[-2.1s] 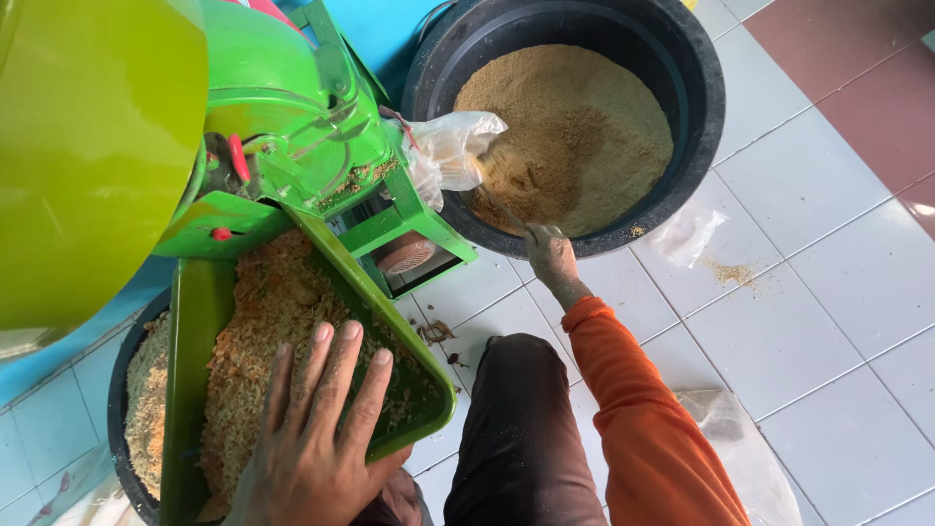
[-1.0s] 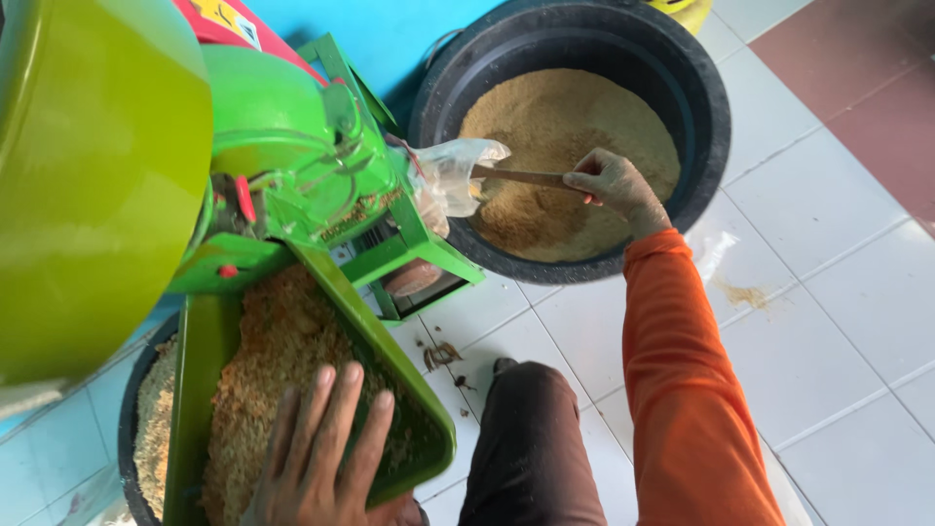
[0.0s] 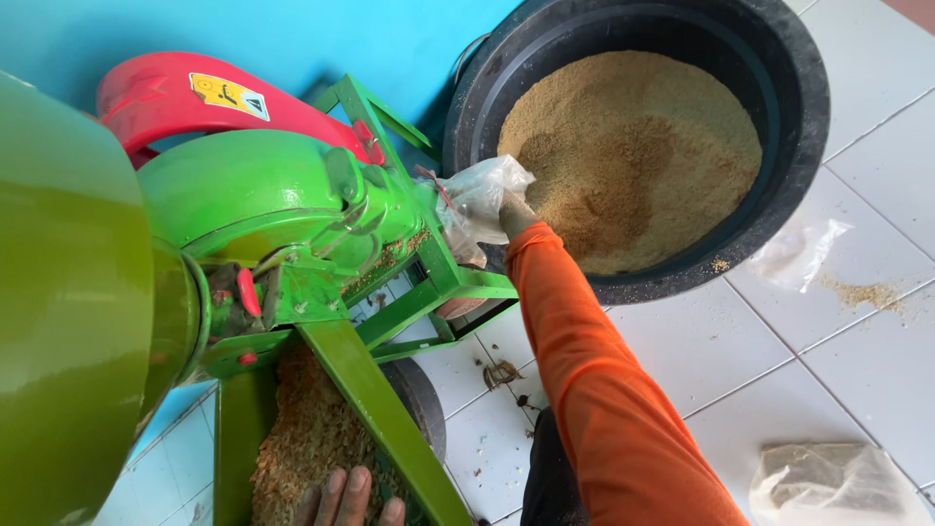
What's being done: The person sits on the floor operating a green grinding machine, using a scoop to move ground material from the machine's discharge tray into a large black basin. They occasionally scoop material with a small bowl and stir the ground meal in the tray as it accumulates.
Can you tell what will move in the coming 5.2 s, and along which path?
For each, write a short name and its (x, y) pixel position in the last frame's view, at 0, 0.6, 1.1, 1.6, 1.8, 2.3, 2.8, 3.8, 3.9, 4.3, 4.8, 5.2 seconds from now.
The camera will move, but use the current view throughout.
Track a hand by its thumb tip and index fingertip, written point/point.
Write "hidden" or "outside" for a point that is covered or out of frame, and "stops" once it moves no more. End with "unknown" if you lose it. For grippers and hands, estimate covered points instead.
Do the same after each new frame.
wooden spatula: (548, 185) (560, 175) (549, 182) (538, 188) (533, 191) (641, 214) (569, 243) (666, 253) (675, 241) (704, 335) outside outside
right hand: (443, 174)/(436, 169) (595, 161)/(594, 165) (439, 177)/(429, 185) (460, 167)/(451, 171) (539, 172)/(535, 178) (702, 218)/(700, 212) (601, 245)/(603, 246) (689, 266)/(699, 258) (696, 277)/(705, 258) (870, 515)/(917, 456) outside outside

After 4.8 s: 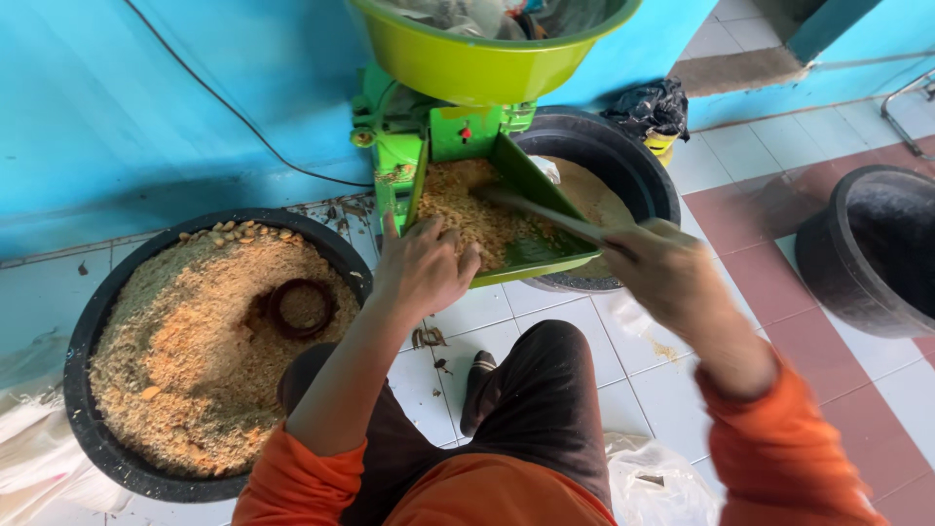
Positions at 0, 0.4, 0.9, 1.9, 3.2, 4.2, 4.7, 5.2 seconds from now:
wooden spatula: (558, 219) (520, 218) (498, 197) (500, 219) (549, 224) (526, 208) (489, 204) (495, 212)
left hand: (471, 248)/(451, 239) (464, 249)/(446, 253) (470, 252)/(442, 262) (466, 255)/(443, 246) (460, 251)/(439, 259) (465, 241)/(429, 285) (462, 242)/(429, 285) (459, 255)/(438, 273)
right hand: (607, 254)/(610, 242) (549, 242)/(554, 234) (526, 237)/(527, 232) (530, 245)/(532, 240) (592, 245)/(595, 235) (545, 238)/(545, 229) (521, 243)/(518, 227) (539, 254)/(543, 243)

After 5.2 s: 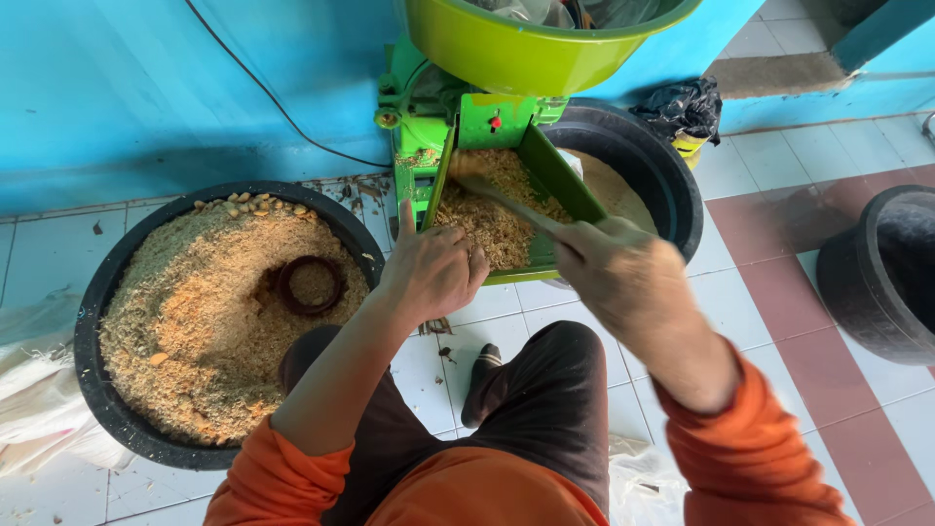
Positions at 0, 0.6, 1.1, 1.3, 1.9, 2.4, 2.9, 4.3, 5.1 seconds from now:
wooden spatula: (523, 210) (505, 204) (515, 226) (545, 246) (605, 248) (595, 244) (596, 244) (545, 235) (531, 202)
left hand: (479, 249)/(455, 266) (477, 252)/(455, 266) (473, 251)/(450, 275) (469, 234)/(459, 228) (467, 161)/(463, 163) (490, 160)/(487, 165) (473, 165)/(495, 147) (436, 250)/(428, 251) (435, 227)/(431, 237)
right hand: (565, 257)/(571, 246) (532, 259)/(528, 243) (544, 282)/(546, 262) (584, 306)/(586, 286) (640, 324)/(642, 293) (630, 304)/(638, 284) (628, 285)/(634, 271) (577, 270)/(578, 257) (559, 243)/(565, 243)

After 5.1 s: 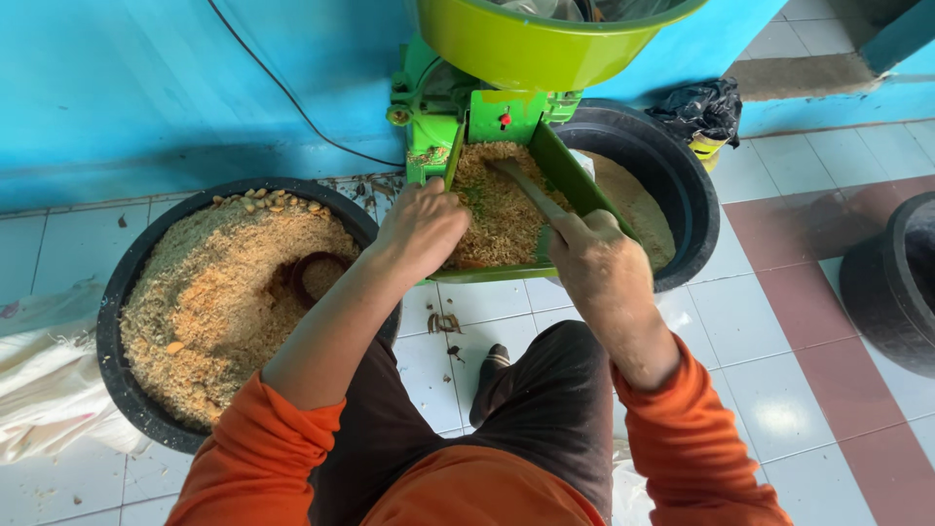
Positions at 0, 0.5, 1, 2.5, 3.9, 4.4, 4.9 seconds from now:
wooden spatula: (538, 197) (582, 210) (526, 207) (571, 196) (675, 244) (700, 237) (607, 202)
left hand: (443, 222)/(439, 233) (464, 174)/(483, 158) (470, 223)/(466, 217) (488, 254)/(489, 238) (450, 255)/(448, 259) (503, 225)/(505, 222) (444, 269)/(441, 252)
right hand: (565, 238)/(571, 239) (609, 251)/(613, 248) (556, 249)/(560, 241) (600, 231)/(603, 225) (754, 266)/(749, 243) (794, 277)/(794, 251) (641, 227)/(646, 219)

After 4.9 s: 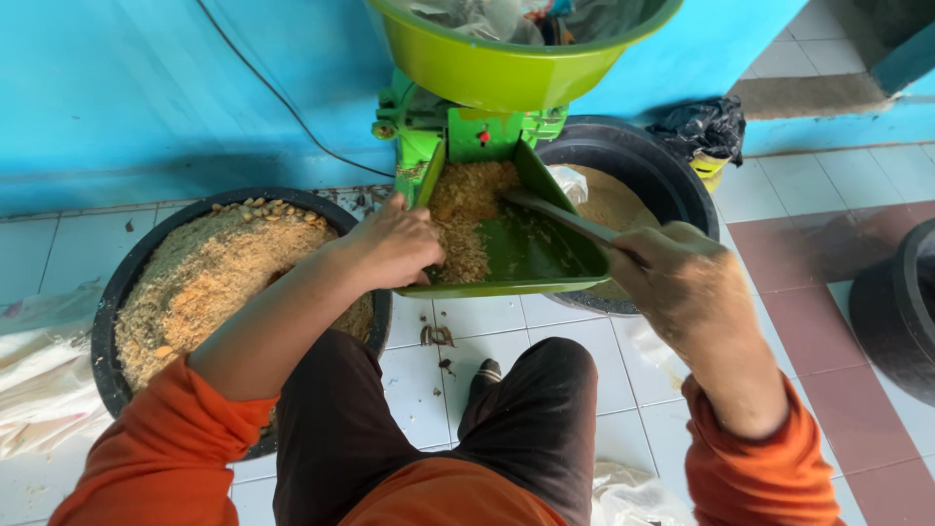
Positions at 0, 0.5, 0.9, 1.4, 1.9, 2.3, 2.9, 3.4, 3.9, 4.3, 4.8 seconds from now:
wooden spatula: (573, 222) (531, 206) (522, 202) (496, 219) (484, 202) (513, 273) (475, 217) (491, 222) (519, 241) (540, 252) (552, 238)
left hand: (420, 284)/(419, 266) (440, 234)/(435, 240) (453, 274)/(397, 289) (465, 289)/(413, 295) (465, 292)/(423, 276) (452, 306)/(424, 280) (459, 313)/(417, 296) (463, 316)/(416, 295) (442, 195)/(434, 196) (446, 176)/(441, 184) (458, 176)/(457, 172)
right hand: (606, 249)/(612, 241) (569, 242)/(569, 240) (553, 239)/(556, 236) (530, 263)/(524, 257) (521, 259)/(514, 252) (579, 340)/(572, 308) (506, 256)/(507, 245) (527, 271)/(528, 260) (556, 298)/(563, 281) (570, 314)/(574, 285) (573, 273)/(578, 267)

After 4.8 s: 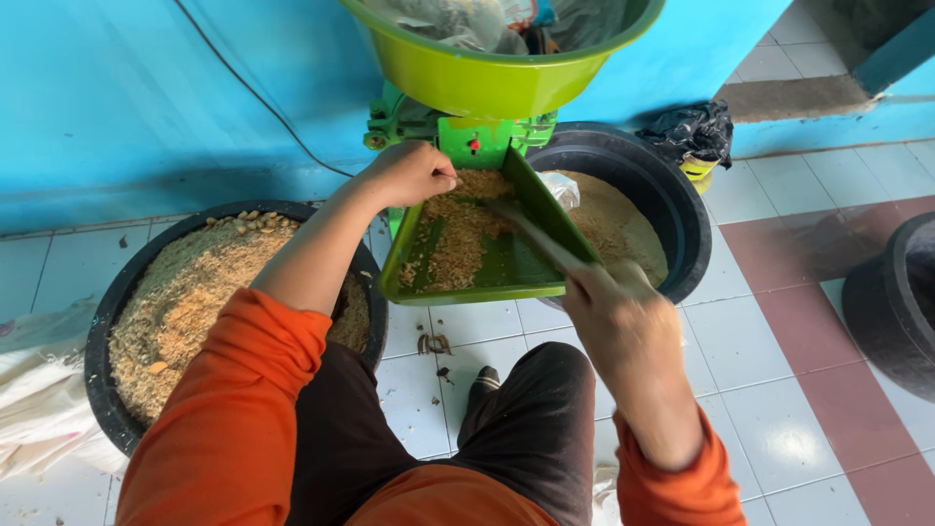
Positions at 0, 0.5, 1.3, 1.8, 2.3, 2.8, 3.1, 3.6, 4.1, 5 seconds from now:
wooden spatula: (544, 243) (510, 212) (510, 220) (516, 221) (564, 249) (576, 236) (596, 244) (606, 246) (608, 253) (558, 249)
left hand: (450, 184)/(449, 181) (358, 152)/(349, 139) (432, 225)/(437, 219) (450, 250)/(428, 266) (436, 252)/(429, 253) (442, 268)/(447, 275) (508, 286)/(540, 274) (538, 281)/(558, 270) (407, 279)/(396, 270) (430, 264)/(425, 264)
right hand: (565, 277)/(570, 270) (541, 251)/(539, 251) (545, 255)/(545, 247) (537, 257)/(539, 253) (635, 299)/(638, 278) (655, 285)/(663, 266) (694, 301)/(703, 280) (718, 312)/(728, 290) (714, 312)/(720, 291) (591, 285)/(592, 268)

